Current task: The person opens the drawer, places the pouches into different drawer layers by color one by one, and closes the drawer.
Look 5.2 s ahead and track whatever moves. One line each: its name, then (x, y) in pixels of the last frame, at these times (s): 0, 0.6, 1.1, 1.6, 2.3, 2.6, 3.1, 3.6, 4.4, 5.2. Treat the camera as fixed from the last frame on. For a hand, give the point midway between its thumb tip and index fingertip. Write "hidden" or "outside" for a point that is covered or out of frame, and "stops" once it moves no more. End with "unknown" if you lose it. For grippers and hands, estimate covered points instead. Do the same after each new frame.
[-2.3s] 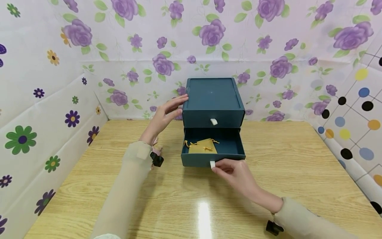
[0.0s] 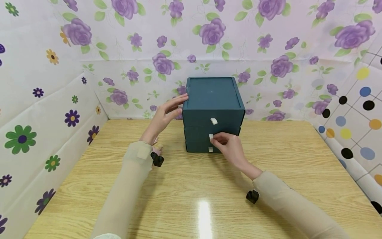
left hand: (183, 104) (183, 104) (183, 104) (183, 104) (183, 104) (183, 104) (183, 104) (183, 104) (183, 104) (167, 104)

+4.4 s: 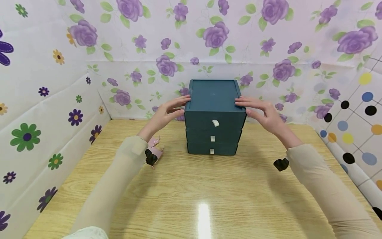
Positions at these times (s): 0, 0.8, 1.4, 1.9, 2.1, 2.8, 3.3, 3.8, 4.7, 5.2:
left hand: (186, 105) (170, 106) (169, 130) (185, 153) (190, 159) (206, 164) (209, 160) (210, 156) (210, 152) (209, 156)

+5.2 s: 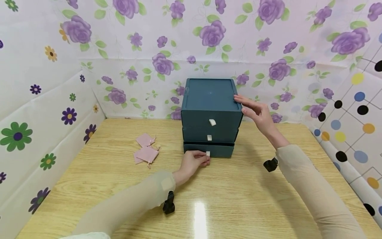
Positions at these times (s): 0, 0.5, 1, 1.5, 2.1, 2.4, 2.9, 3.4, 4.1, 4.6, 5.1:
teal drawer with white pull tab: (208, 151) (208, 154) (209, 159) (209, 161) (210, 163) stops
left hand: (206, 155) (206, 163) (207, 172) (207, 176) (207, 180) (207, 182) (207, 182) (207, 182) (205, 182) (204, 179) (204, 179)

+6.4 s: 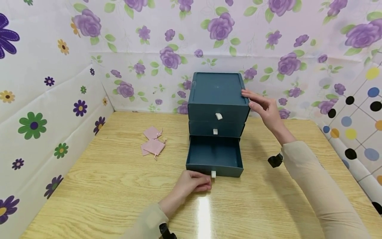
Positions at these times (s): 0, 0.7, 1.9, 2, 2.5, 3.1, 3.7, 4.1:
left hand: (208, 177) (160, 148) (154, 135) (156, 137) (158, 146) (157, 147) (159, 145) (158, 141)

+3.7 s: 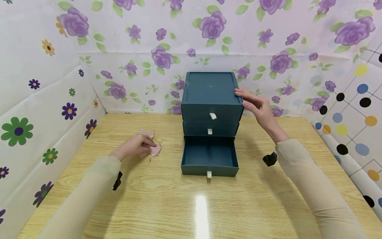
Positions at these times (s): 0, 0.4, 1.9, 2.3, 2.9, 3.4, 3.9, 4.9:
pink drawstring pouch: (154, 150) (155, 148) (159, 139) (164, 139) (183, 147) (200, 153) (210, 153) (222, 155)
left hand: (153, 147) (152, 143) (157, 133) (160, 133) (178, 140) (194, 146) (205, 146) (222, 148)

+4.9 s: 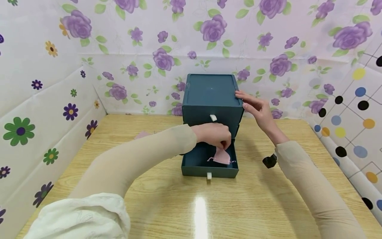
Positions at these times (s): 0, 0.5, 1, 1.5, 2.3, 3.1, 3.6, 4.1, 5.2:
left hand: (222, 149) (223, 152) (225, 152) (225, 152) (194, 147) (175, 136) (166, 135) (158, 134) (148, 138)

